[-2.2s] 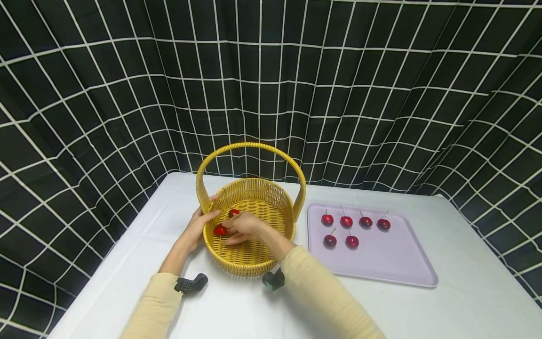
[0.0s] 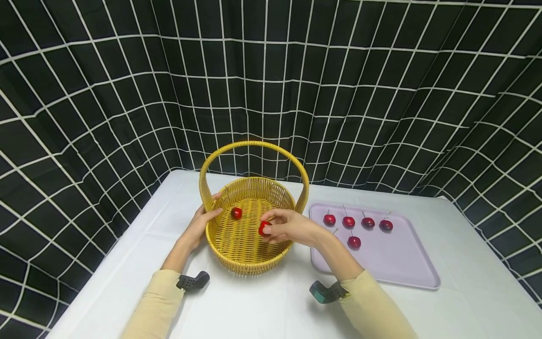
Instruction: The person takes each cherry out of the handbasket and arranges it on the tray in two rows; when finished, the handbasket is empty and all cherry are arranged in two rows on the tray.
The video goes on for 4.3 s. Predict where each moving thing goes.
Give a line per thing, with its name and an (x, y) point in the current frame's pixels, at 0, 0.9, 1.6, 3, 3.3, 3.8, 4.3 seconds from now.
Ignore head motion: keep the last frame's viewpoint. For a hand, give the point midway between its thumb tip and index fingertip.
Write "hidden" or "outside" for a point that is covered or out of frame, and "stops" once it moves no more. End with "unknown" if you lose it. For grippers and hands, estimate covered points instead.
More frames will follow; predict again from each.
red cherry: (265, 228) (316, 239) (357, 239) (375, 243) stops
right hand: (267, 227) (319, 239) (362, 238) (381, 242) (380, 242) (386, 238) (389, 224)

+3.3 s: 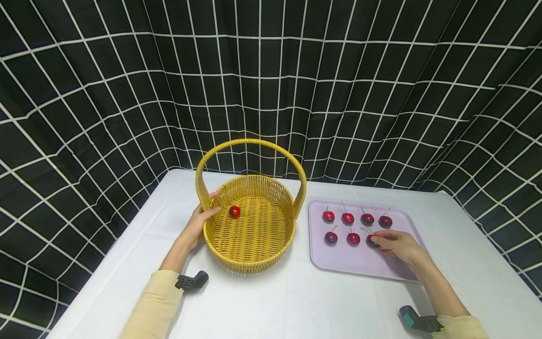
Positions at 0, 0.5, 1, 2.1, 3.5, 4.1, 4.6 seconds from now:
right hand: (379, 238) (385, 234) (387, 220) (329, 218) (256, 198) (253, 190) (249, 186)

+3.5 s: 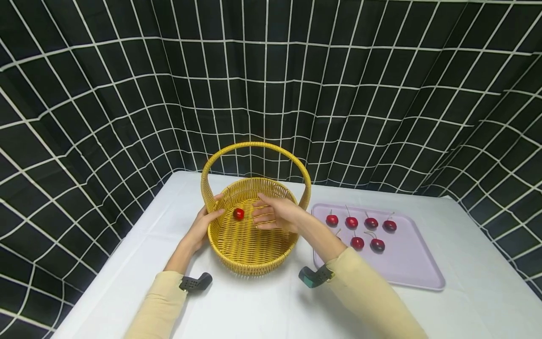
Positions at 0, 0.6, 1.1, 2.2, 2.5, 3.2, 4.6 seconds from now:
red cherry: (239, 214) (239, 214) (239, 214) (239, 214) (237, 217) (232, 220) (223, 229)
right hand: (261, 201) (257, 192) (253, 188) (245, 195) (244, 203) (237, 219) (224, 229)

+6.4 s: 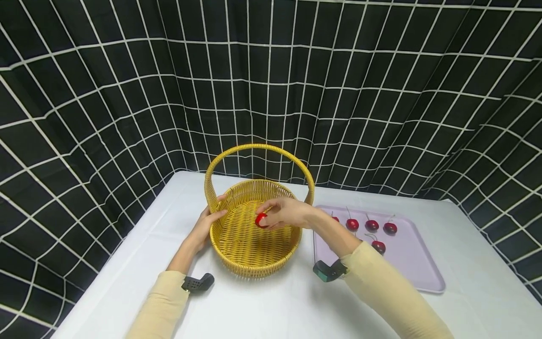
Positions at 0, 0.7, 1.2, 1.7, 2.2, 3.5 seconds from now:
red cherry: (262, 220) (296, 234) (351, 246) (394, 247) (398, 251) (399, 249)
left hand: (230, 203) (230, 203) (231, 202) (231, 202) (230, 203) (209, 190)
right hand: (264, 220) (300, 235) (356, 244) (398, 246) (403, 249) (432, 225)

